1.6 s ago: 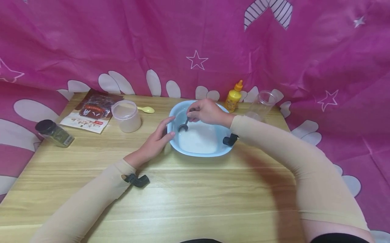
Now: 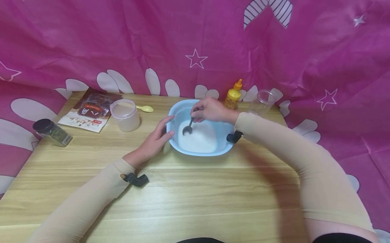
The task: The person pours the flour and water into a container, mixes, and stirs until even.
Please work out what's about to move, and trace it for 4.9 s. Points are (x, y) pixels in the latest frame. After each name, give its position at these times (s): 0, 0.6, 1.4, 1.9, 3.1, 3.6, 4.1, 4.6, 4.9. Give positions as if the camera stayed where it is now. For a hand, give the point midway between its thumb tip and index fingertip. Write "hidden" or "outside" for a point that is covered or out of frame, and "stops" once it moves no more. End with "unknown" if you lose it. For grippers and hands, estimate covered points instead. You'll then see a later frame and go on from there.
dark metal spoon: (190, 124) (212, 123) (201, 135) (201, 116) (202, 133) (200, 114) (186, 130) (205, 139) (214, 135)
right hand: (188, 116) (202, 114) (195, 121) (196, 108) (195, 119) (195, 105) (182, 121) (198, 128) (205, 124)

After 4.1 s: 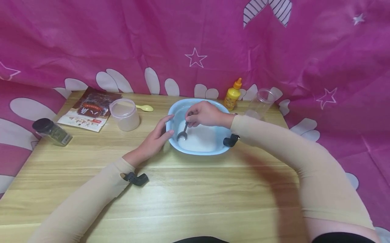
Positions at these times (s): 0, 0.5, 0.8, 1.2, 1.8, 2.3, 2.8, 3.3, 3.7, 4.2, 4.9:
dark metal spoon: (185, 129) (204, 138) (213, 134) (209, 114) (188, 124) (202, 116) (193, 128) (195, 116) (196, 126) (190, 121) (207, 118)
right hand: (181, 120) (198, 127) (205, 123) (202, 109) (187, 114) (198, 107) (191, 116) (192, 107) (194, 112) (188, 111) (199, 107)

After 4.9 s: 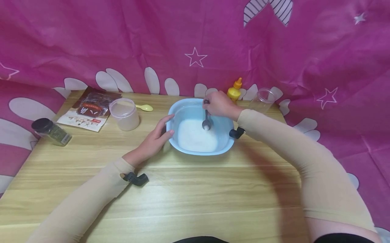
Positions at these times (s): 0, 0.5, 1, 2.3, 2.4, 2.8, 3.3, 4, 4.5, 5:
dark metal spoon: (207, 118) (190, 126) (212, 129) (194, 138) (197, 139) (188, 137) (193, 114) (198, 138) (193, 115) (204, 133)
right hand: (199, 107) (187, 115) (203, 118) (190, 129) (192, 130) (184, 127) (188, 110) (190, 128) (189, 110) (195, 123)

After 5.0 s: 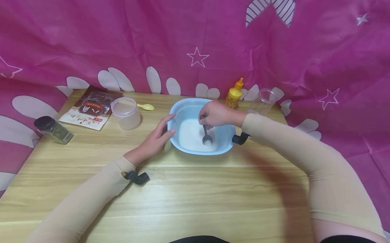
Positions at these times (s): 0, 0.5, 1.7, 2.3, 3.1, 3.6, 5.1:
dark metal spoon: (205, 132) (201, 118) (197, 130) (200, 133) (204, 135) (206, 120) (198, 137)
right hand: (196, 123) (196, 110) (192, 119) (193, 121) (195, 124) (199, 112) (191, 127)

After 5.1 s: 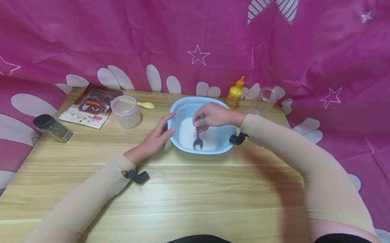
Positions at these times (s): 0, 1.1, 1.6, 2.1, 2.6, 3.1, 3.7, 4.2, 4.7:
dark metal spoon: (198, 136) (195, 126) (203, 116) (214, 113) (228, 113) (239, 112) (245, 121) (246, 130) (242, 133)
right hand: (191, 126) (190, 119) (198, 113) (211, 114) (227, 116) (241, 113) (246, 123) (243, 133) (239, 144)

